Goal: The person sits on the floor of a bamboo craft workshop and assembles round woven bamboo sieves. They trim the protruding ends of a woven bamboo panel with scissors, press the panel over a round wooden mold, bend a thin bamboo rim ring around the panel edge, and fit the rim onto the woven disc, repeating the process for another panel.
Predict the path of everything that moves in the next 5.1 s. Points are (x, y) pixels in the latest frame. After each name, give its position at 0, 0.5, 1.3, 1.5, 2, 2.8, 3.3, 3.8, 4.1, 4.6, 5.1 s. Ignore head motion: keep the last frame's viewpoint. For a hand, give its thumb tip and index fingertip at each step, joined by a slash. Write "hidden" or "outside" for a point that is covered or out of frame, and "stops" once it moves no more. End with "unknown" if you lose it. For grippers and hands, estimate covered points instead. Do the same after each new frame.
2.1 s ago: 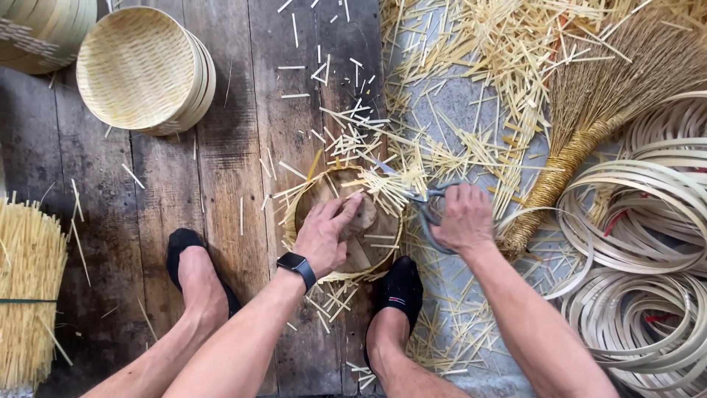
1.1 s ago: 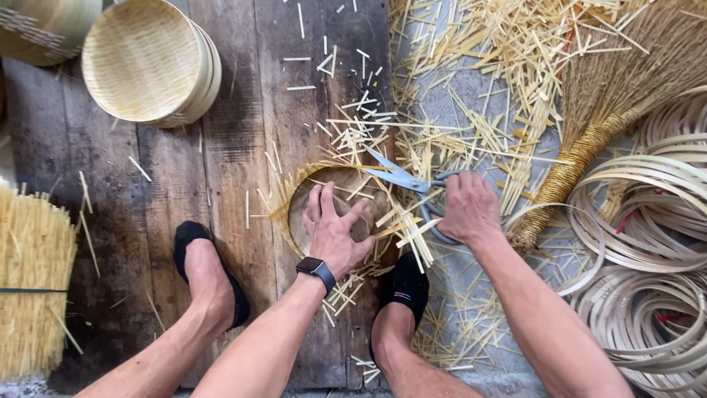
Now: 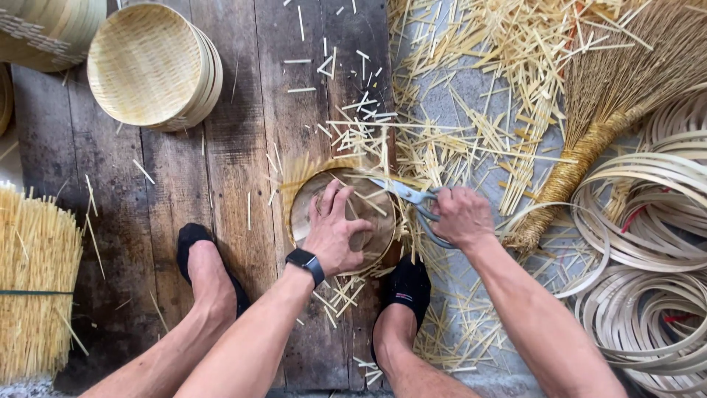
large metal scissors: (418, 198) (424, 199) (421, 197) (419, 195) (415, 195) (487, 176) stops
round wooden mold: (342, 219) (344, 217) (345, 222) (347, 223) (346, 223) (359, 236) (363, 238) (356, 233) (367, 217) (367, 214) (370, 225)
round woven bamboo sieve: (341, 219) (344, 217) (345, 222) (347, 223) (346, 223) (359, 237) (363, 238) (356, 233) (367, 217) (367, 214) (359, 214)
left hand: (363, 257)/(371, 231) (357, 236)/(338, 181) (351, 243)/(357, 190) (346, 244)/(364, 199) (357, 257)/(377, 224) (368, 172)/(361, 173) (348, 171)/(345, 174) (315, 213)/(307, 208) (330, 248)/(334, 243) (338, 250)/(340, 247) (340, 213)/(339, 184)
right hand: (439, 201)/(447, 201) (450, 208)/(457, 206) (445, 201)/(454, 198) (432, 207)/(457, 194) (413, 205)/(442, 188) (403, 227)/(409, 222) (408, 233)/(417, 228) (406, 237)/(410, 236) (405, 241)/(401, 238) (405, 236)/(402, 241) (361, 236)/(396, 203)

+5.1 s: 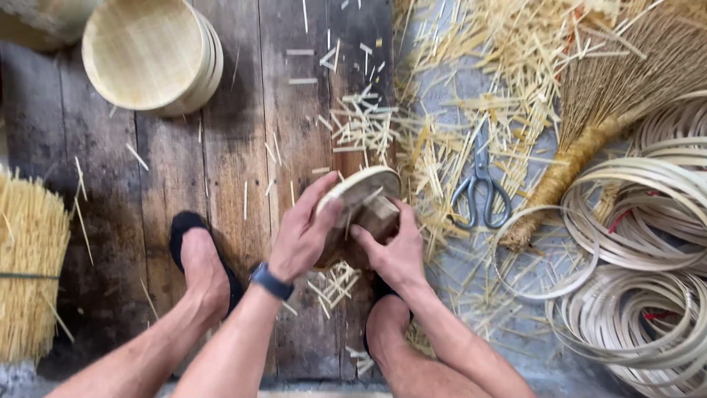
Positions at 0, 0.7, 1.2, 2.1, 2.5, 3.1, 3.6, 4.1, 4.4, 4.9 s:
round wooden mold: (362, 216) (399, 209) (429, 197) (392, 212) (375, 214) (239, 228) (311, 201) (258, 220) (258, 220) hidden
round woven bamboo sieve: (351, 205) (333, 207) (321, 191) (122, 44) (136, 41) (142, 34) stops
woven bamboo panel: hidden hidden hidden hidden hidden hidden outside hidden (239, 193) (324, 209)
left hand: (334, 202)/(332, 174) (274, 181)/(287, 184) (256, 213)/(262, 182) (151, 100)/(162, 92) (172, 100)/(167, 83) (282, 179)/(271, 164) (56, 196)/(10, 160) (110, 213)/(103, 181) (273, 244)/(284, 228) (283, 207)/(280, 201)
right hand: (353, 226)/(388, 196) (460, 216)/(452, 186) (441, 211)/(476, 185) (440, 220)/(476, 187) (446, 213)/(490, 188) (383, 203)/(376, 192) (410, 191)/(403, 193) (405, 191)/(394, 193) (444, 186)/(392, 184) (392, 213)/(396, 200)

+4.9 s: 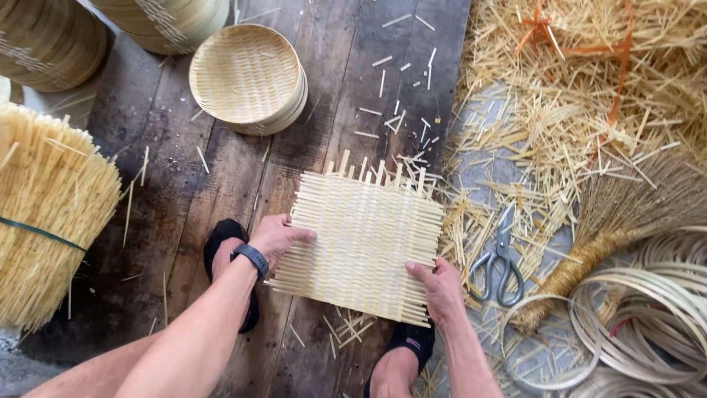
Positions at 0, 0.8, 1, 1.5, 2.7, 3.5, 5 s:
woven bamboo panel: (360, 243) (369, 236) (368, 226) (376, 232) stops
thin bamboo rim ring: (550, 343) (550, 343) (550, 343) (567, 331) outside (367, 258) (379, 244)
left hand: (312, 233)/(307, 227) (359, 293)/(350, 303) (347, 285)/(343, 283) (370, 302)/(369, 308) (359, 187)/(384, 220) (314, 179)/(328, 194) (328, 220)/(323, 215)
right hand: (408, 265)/(412, 254) (410, 257)/(415, 249) (408, 258)/(414, 250) (517, 351)/(520, 345) (423, 304)/(436, 291) (488, 221)/(474, 196) (429, 246)/(436, 239)

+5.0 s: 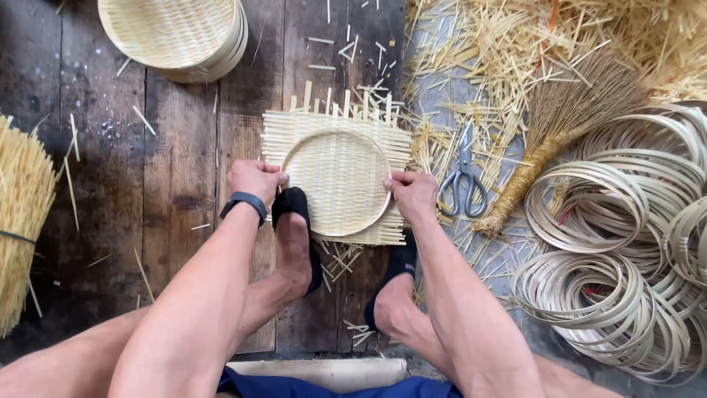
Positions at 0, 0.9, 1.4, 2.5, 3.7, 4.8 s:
large metal scissors: (464, 169) (464, 169) (464, 169) (464, 169) (479, 176) (443, 197)
round wooden mold: hidden hidden hidden hidden (357, 153) (346, 180)
woven bamboo panel: (336, 175) (342, 168) (342, 165) (369, 140) (364, 149) (346, 178)
thin bamboo rim ring: (337, 182) (343, 164) (342, 160) (378, 154) (378, 135) (354, 168)
left hand: (283, 173)/(276, 169) (344, 126)/(344, 127) (339, 124)/(342, 117) (363, 163)/(367, 152) (368, 199)/(382, 163) (335, 202)/(347, 155)
right hand: (388, 181)/(393, 172) (302, 231)/(312, 183) (303, 226)/(311, 183) (523, 182)/(525, 188) (453, 205)/(449, 199) (427, 207)/(452, 211)

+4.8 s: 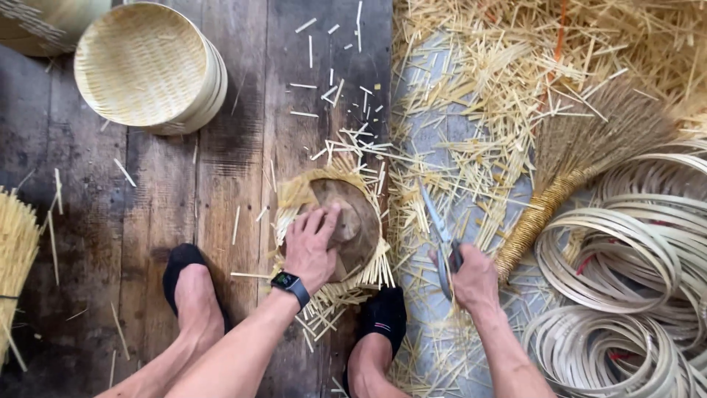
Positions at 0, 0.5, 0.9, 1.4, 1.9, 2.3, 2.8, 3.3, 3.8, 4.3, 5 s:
large metal scissors: (445, 243) (406, 230) (406, 221) (399, 213) (393, 210) (398, 212) (398, 213) (398, 212) (391, 206) (391, 208) (396, 209)
left hand: (326, 250)/(337, 201) (326, 254)/(348, 212) (315, 250)/(352, 221) (352, 261)/(354, 229) (344, 273)/(355, 256) (350, 254)/(331, 197) (342, 246)/(315, 193) (337, 255)/(336, 198) (331, 255)/(342, 203) (314, 253)/(347, 217) (351, 259)/(345, 239)
right hand: (428, 253)/(459, 256) (420, 241)/(432, 241) (422, 229)/(437, 231) (409, 222)/(430, 219) (406, 222)/(426, 216) (415, 222)/(431, 220) (409, 235)/(425, 227) (411, 224)/(430, 217) (403, 219)/(420, 211) (415, 216)/(420, 211) (416, 218)/(429, 213)

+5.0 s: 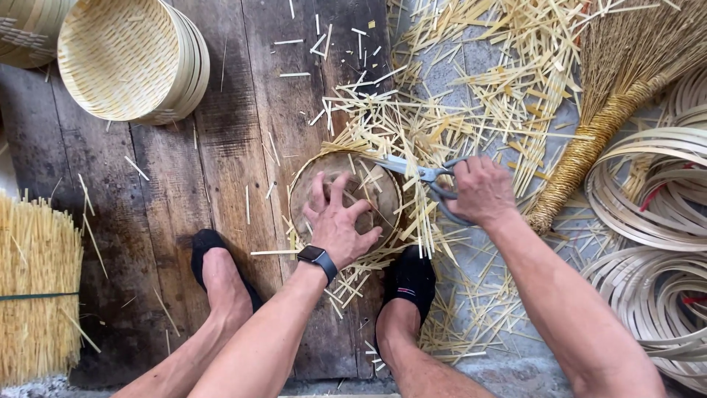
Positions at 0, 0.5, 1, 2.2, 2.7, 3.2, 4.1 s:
large metal scissors: (426, 175) (424, 176) (418, 177) (481, 165) stops
round wooden mold: (346, 203) (352, 205) (355, 209) (367, 226) (368, 229) (367, 206) (382, 212)
woven bamboo panel: (346, 203) (352, 205) (355, 209) (367, 226) (368, 229) (367, 206) (368, 201)
thin bamboo rim ring: (346, 203) (352, 205) (355, 209) (367, 226) (368, 229) (367, 206) (368, 201)
left hand: (378, 235)/(370, 215) (376, 232)/(371, 199) (365, 244)/(375, 218) (390, 168)/(374, 170) (321, 219)/(316, 216) (333, 231)/(341, 228) (347, 206)/(347, 185)
right hand: (449, 183)/(464, 175) (451, 191)/(461, 178) (443, 197)/(459, 186) (410, 205)/(416, 204) (416, 230)/(423, 227) (416, 233)/(414, 227) (367, 246)/(387, 204)

